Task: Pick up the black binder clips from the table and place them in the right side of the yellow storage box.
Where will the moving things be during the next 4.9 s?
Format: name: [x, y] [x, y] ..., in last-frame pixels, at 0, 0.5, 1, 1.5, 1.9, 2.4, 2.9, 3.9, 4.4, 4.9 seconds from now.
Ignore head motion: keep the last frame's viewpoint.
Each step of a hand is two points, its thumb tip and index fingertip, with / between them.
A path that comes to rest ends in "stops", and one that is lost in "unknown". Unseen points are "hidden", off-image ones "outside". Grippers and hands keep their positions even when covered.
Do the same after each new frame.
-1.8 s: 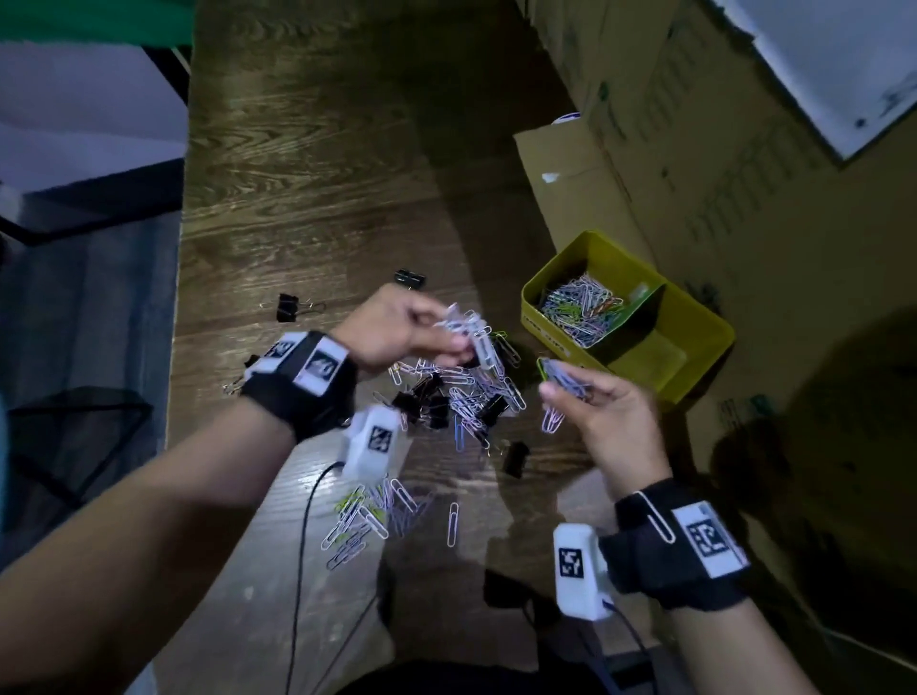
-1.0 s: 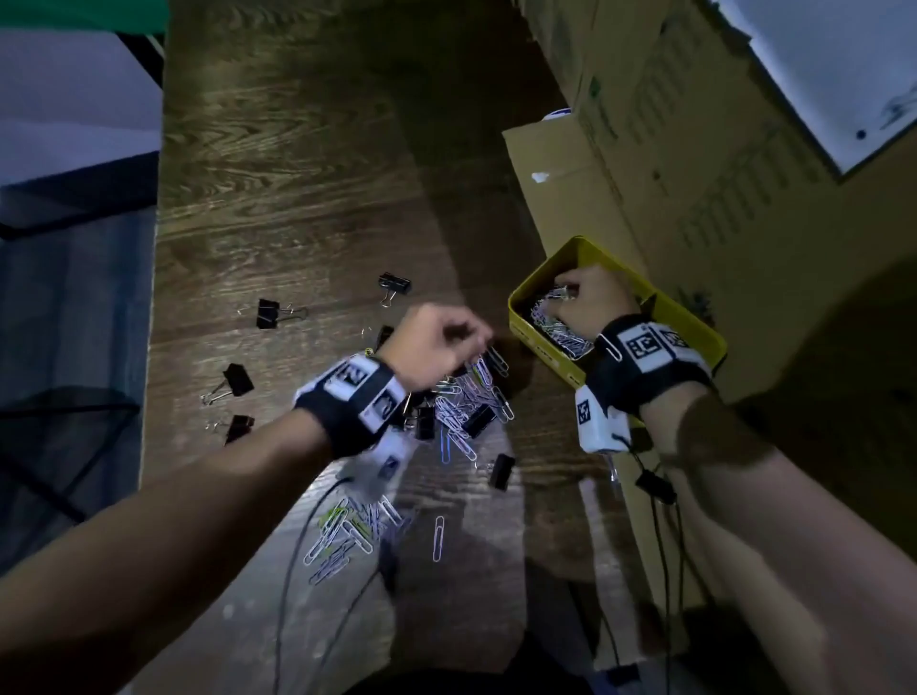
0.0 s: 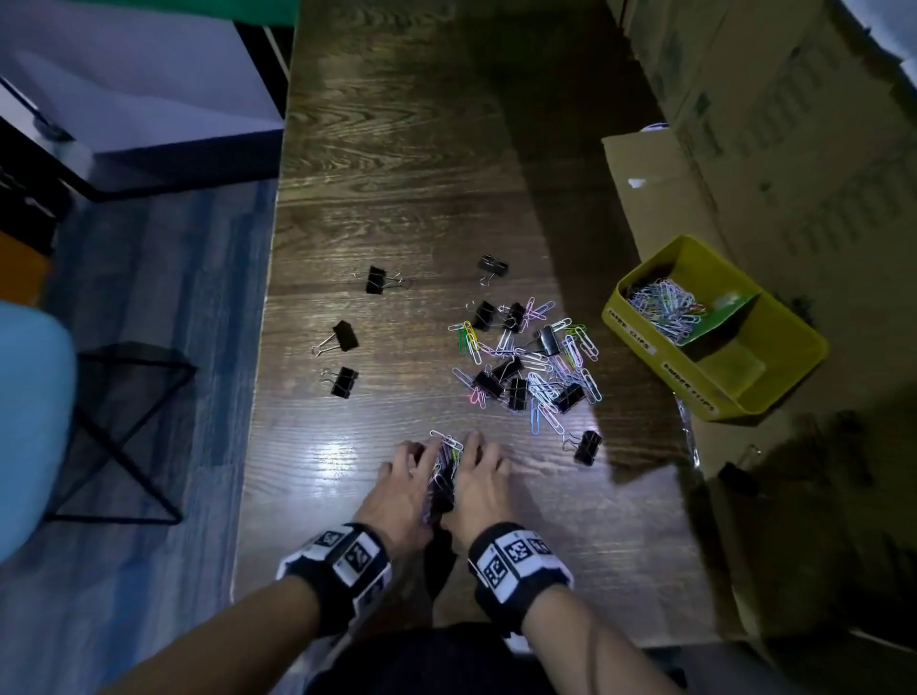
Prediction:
bunch of colored paper clips: [443, 470] [439, 480] [443, 472] [547, 366] [729, 285] [677, 291] hidden hidden hidden hidden
small bunch of colored paper clips: hidden hidden hidden [446, 478] [446, 478] [446, 478] [446, 478] [436, 474] [444, 459] [468, 472]
left hand: [433, 527]/[440, 439] [425, 490]/[447, 466] [416, 464]/[434, 448] [500, 369]/[513, 337] [688, 280]/[695, 262] [615, 286]/[638, 290] [446, 447]/[449, 436] [418, 518]/[427, 498] [424, 473]/[416, 468] [456, 483]/[454, 483]
right hand: [444, 515]/[477, 434] [456, 494]/[450, 486] [470, 476]/[474, 457] [581, 414]/[591, 390] [721, 307]/[743, 280] [672, 291]/[677, 275] [533, 394]/[530, 385] [464, 480]/[458, 475] [465, 473]/[467, 477] [494, 458]/[500, 455]

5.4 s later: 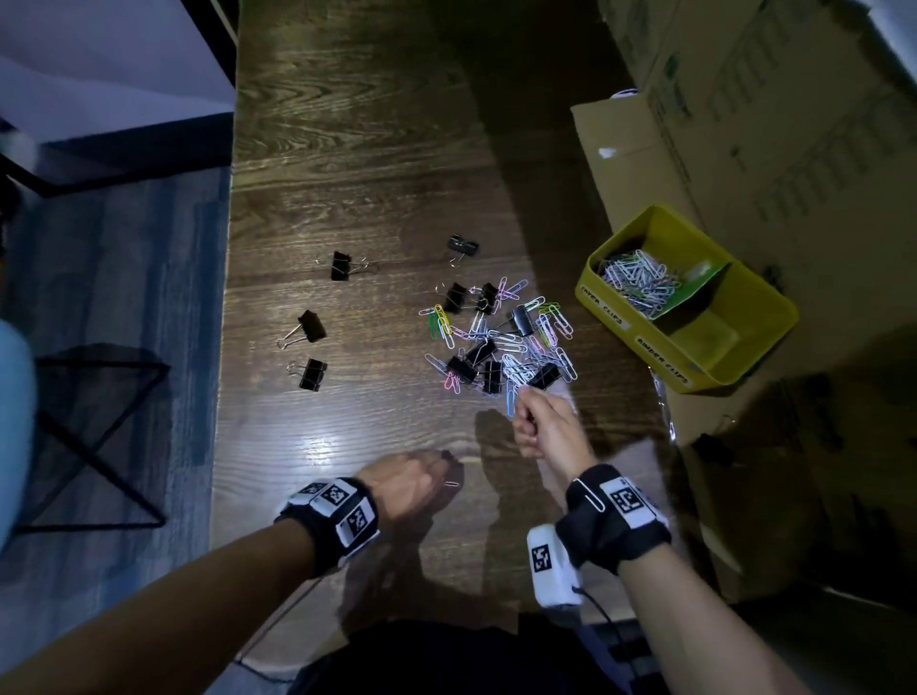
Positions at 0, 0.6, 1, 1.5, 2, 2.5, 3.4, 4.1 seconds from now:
black binder clip: [486, 298] [486, 298] [486, 298] [486, 298] [486, 298] [486, 298] [488, 296] [445, 247]
black binder clip: [461, 370] hidden hidden hidden hidden [408, 323] [355, 303] [355, 303]
black binder clip: [493, 377] [493, 376] [493, 376] [493, 375] [483, 375] [409, 323] [390, 319] [390, 319]
small bunch of colored paper clips: [540, 363] [663, 241] hidden hidden hidden hidden hidden hidden
left hand: [454, 479]/[468, 463] [647, 240]/[647, 257] [626, 240]/[640, 240] [494, 398]/[494, 354] [482, 389]/[487, 362] [414, 343]/[412, 316] [493, 303]/[475, 286] [425, 251]/[425, 220]
right hand: [518, 390]/[522, 414] [690, 227]/[678, 231] [644, 234]/[642, 250] [540, 380]/[528, 349] [560, 369]/[554, 367] [605, 383]/[598, 383] [526, 340]/[528, 322] [583, 373]/[584, 354]

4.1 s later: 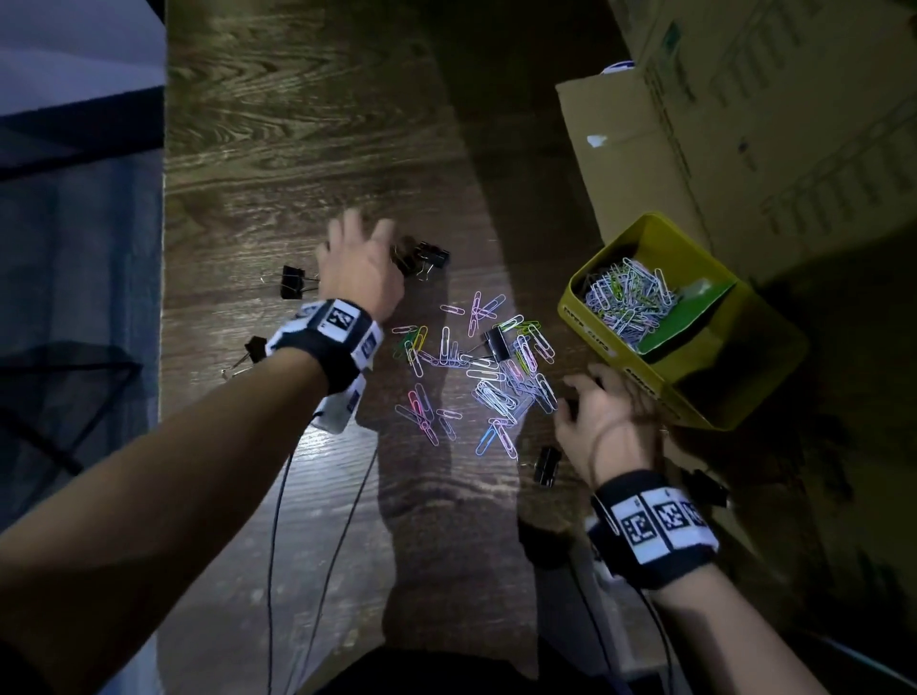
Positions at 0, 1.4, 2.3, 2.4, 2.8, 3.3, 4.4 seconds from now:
black binder clip: [496, 344] [581, 392] [610, 406] stops
pile of colored paper clips: [487, 380] [454, 375] [452, 373] [455, 380] [474, 410] [466, 416] [458, 451]
left hand: [384, 269]/[383, 232] [547, 421]/[554, 367] [515, 424]/[539, 396] [492, 433]/[513, 404] [469, 410]/[461, 359] [464, 376]/[445, 332] [433, 439]/[434, 427]
right hand: [564, 409]/[566, 385] [557, 381]/[573, 367] [592, 435]/[615, 393] [551, 441]/[570, 398] [558, 482]/[554, 466] [462, 458]/[486, 353] [498, 452]/[502, 435]

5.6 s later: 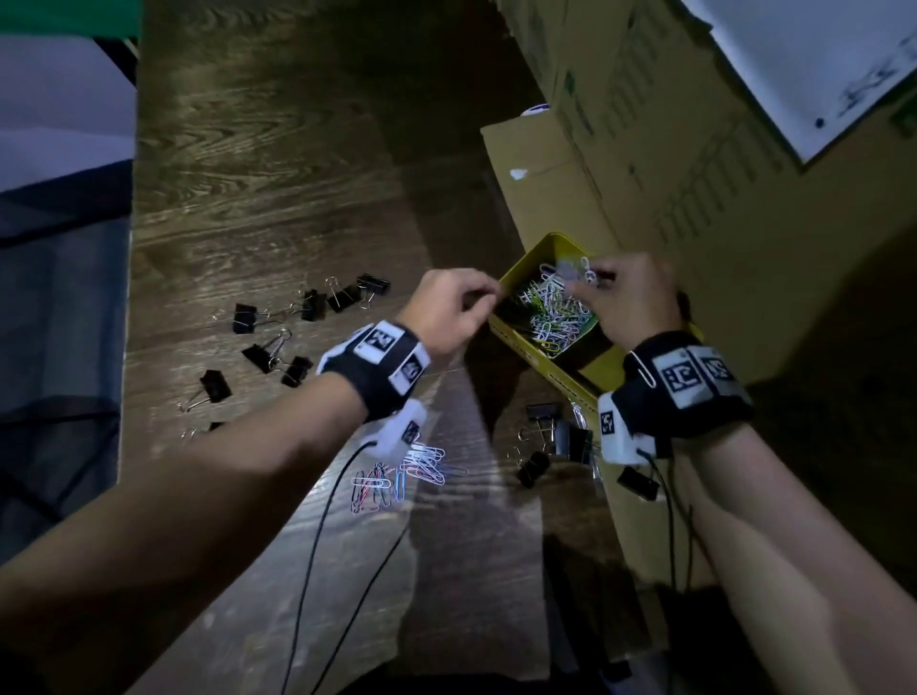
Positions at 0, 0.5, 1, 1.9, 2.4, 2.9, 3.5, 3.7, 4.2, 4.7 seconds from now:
pile of colored paper clips: [559, 298] [515, 320] hidden hidden hidden hidden hidden hidden hidden hidden
small bunch of colored paper clips: [398, 477] [401, 474] [373, 503] [349, 508] [437, 384] [567, 279] [518, 307] hidden hidden hidden
small bunch of pink and blue paper clips: hidden hidden hidden hidden [362, 506] [362, 506] [380, 484] [369, 500] [366, 503] [362, 507]
left hand: [491, 295]/[505, 291] [404, 498]/[419, 472] [397, 471]/[416, 427] [359, 489]/[362, 482] [412, 370]/[418, 359] [526, 318]/[536, 314] [386, 543]/[417, 521] [351, 533]/[381, 497] [348, 519]/[366, 473] [344, 509]/[358, 498]
right hand: [564, 282]/[578, 263] [493, 327]/[488, 304] [380, 540]/[431, 454] [401, 482]/[409, 483] [471, 419]/[477, 395] [568, 288]/[581, 271] [537, 310]/[533, 293] [475, 342]/[474, 325] [387, 516]/[371, 465] [387, 495]/[382, 493]

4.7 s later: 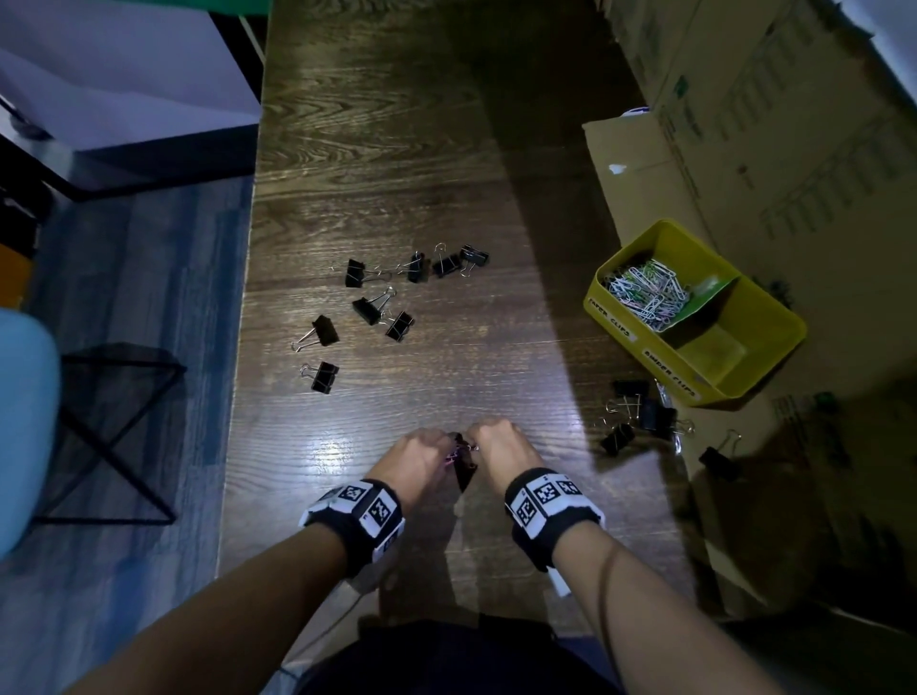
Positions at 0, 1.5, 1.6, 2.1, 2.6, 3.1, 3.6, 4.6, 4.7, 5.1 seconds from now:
small bunch of pink and blue paper clips: [460, 453] [455, 456] [455, 456] [455, 456] [454, 460] [453, 457] [452, 454] [463, 437] [474, 422] [649, 291]
left hand: [443, 453]/[452, 447] [640, 304]/[634, 295] [634, 303]/[638, 295] [496, 371]/[506, 368] [450, 482]/[454, 473] [425, 487]/[431, 466] [427, 458]/[437, 433] [439, 438]/[437, 438] [442, 426]/[441, 431] [622, 261]/[620, 275]
right hand: [482, 446]/[474, 445] [689, 253]/[706, 247] [674, 260]/[689, 255] [559, 341]/[551, 325] [471, 467]/[457, 439] [474, 463]/[469, 453] [480, 467]/[474, 458] [475, 449]/[485, 456] [494, 442]/[496, 442] [668, 322]/[666, 328]

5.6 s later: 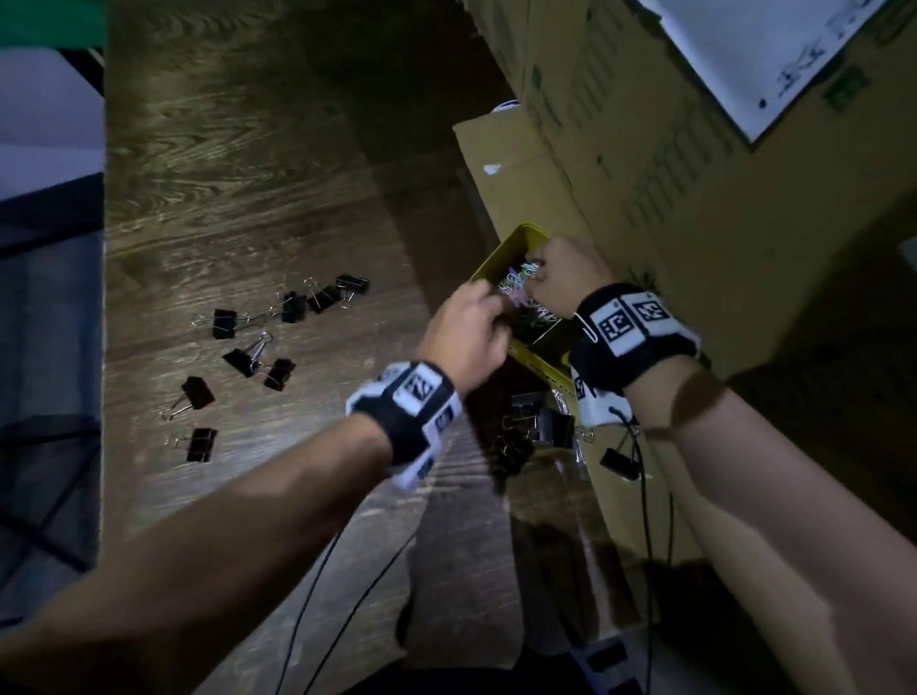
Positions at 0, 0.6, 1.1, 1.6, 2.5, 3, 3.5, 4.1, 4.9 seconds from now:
black binder clip: [514, 456] [471, 448] [439, 443] [359, 443] [359, 443] hidden hidden hidden hidden
black binder clip: [555, 427] [467, 404] [401, 387] [358, 389] hidden hidden hidden hidden hidden
black binder clip: [620, 464] [606, 481] [498, 457] [398, 434] [378, 546] stops
left hand: [499, 329]/[504, 324] [594, 462]/[607, 430] [415, 455]/[442, 417] [214, 389]/[187, 354] [288, 368]/[298, 331] [340, 452]/[340, 403] [348, 386]/[364, 357] [316, 461]/[319, 440] [321, 384]/[306, 390]
right hand: [521, 283]/[526, 265] [548, 308]/[542, 302] [460, 492]/[471, 412] [380, 453]/[418, 352] [328, 382]/[328, 329] [334, 460]/[351, 414] [353, 422]/[352, 382] [406, 460]/[400, 426] [439, 425]/[414, 441]

